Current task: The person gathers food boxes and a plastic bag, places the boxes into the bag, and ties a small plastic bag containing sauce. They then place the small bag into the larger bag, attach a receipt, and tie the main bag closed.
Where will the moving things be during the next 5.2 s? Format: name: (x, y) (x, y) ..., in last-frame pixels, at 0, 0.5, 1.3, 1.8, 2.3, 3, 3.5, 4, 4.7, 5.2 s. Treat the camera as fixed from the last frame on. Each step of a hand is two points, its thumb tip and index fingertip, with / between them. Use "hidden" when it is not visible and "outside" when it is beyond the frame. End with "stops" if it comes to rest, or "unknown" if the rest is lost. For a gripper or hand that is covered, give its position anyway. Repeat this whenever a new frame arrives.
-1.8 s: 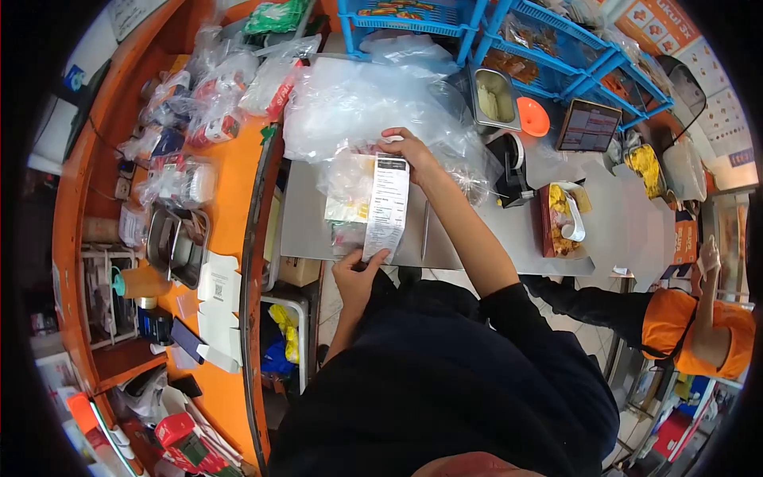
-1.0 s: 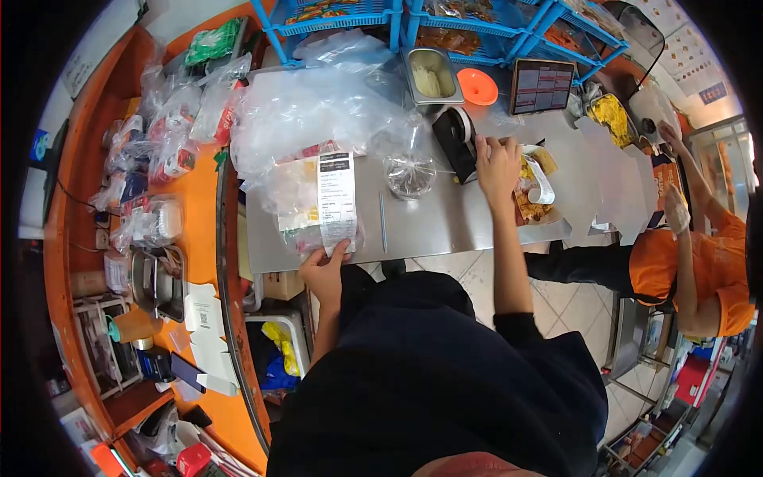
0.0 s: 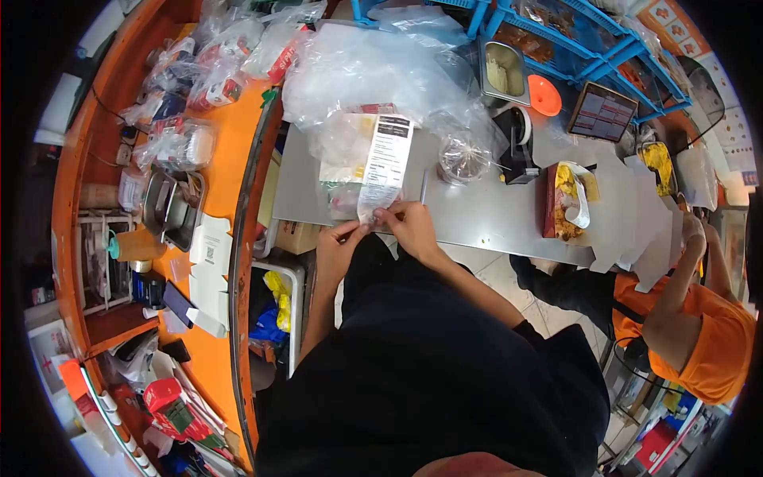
white printed receipt: (385, 167) (385, 163) (393, 152) stops
small clear bag with dark round cup: (463, 159) (463, 159) (421, 120) (225, 147) (258, 140) (283, 160) (273, 124) hidden hidden hidden
left hand: (364, 228)/(365, 223) (365, 215)/(354, 229) (385, 72)/(379, 46) (167, 116)/(183, 105) (210, 116)/(236, 65) (285, 134)/(284, 89) (339, 126)/(326, 84) (304, 119)/(337, 86) (312, 120)/(296, 79) (318, 122)/(324, 85)
right hand: (377, 211)/(381, 223) (388, 239)/(408, 227) (452, 43)/outside (204, 94)/(206, 38) (237, 108)/(250, 58) (323, 108)/(311, 60) (345, 131)/(347, 99) (361, 123)/(370, 95) (495, 74)/(493, 75) (501, 71)/(502, 75)

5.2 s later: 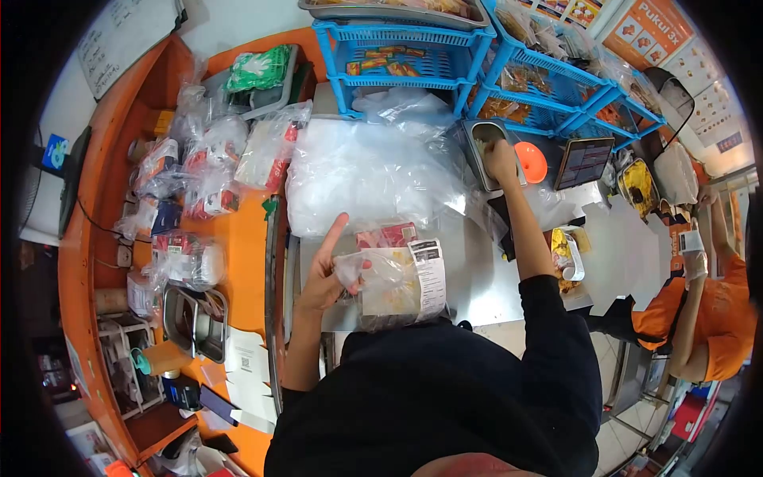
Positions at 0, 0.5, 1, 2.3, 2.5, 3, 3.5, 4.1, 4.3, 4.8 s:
thin white zip tie: hidden (506, 138) (365, 267) (341, 259) (337, 259) (348, 270) (349, 270) (350, 266) (352, 271) (359, 278)
left hand: (349, 270)/(338, 217) (356, 281)/(341, 254) (350, 279)/(343, 253) (342, 267)/(336, 238) (343, 268)/(332, 252) (350, 280)/(329, 257) (345, 273)/(320, 249) (351, 272)/(326, 264) (349, 271)/(321, 266) (354, 278)/(344, 271)
right hand: (488, 147)/(490, 150) (508, 138)/(506, 139) (374, 279)/(371, 275) (355, 281)/(351, 270) (354, 292)/(355, 279) (350, 279)/(349, 273) (354, 282)/(346, 278) (353, 274)/(350, 251) (355, 278)/(354, 253) (367, 278)/(362, 269)

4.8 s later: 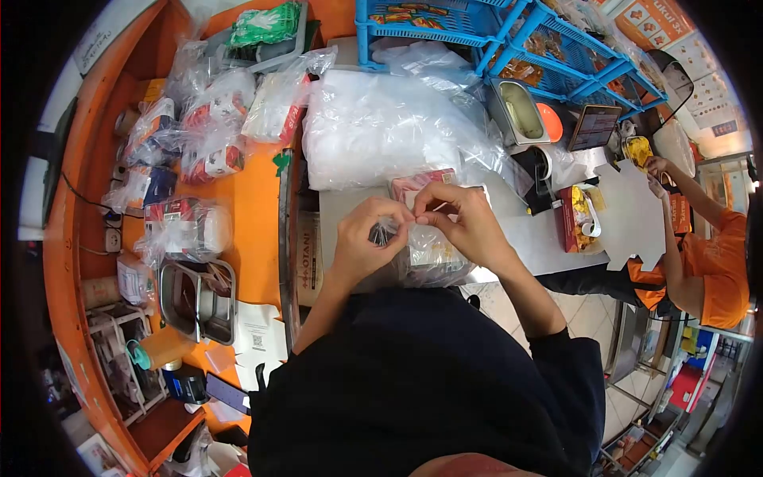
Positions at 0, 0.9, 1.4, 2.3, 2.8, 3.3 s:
clear plastic bag with food boxes: (432, 234) (446, 232) (428, 227) (424, 226) (427, 224) (471, 227)
left hand: (406, 221)/(399, 212) (403, 214)/(397, 212) (387, 209)/(382, 202) (399, 213)/(384, 200) (403, 213)/(387, 200) (400, 246)/(378, 210)
right hand: (423, 219)/(419, 208) (517, 180)/(507, 181) (579, 141)/(588, 145) (576, 135)/(587, 132) (576, 143)/(587, 139) (505, 207)/(515, 149)

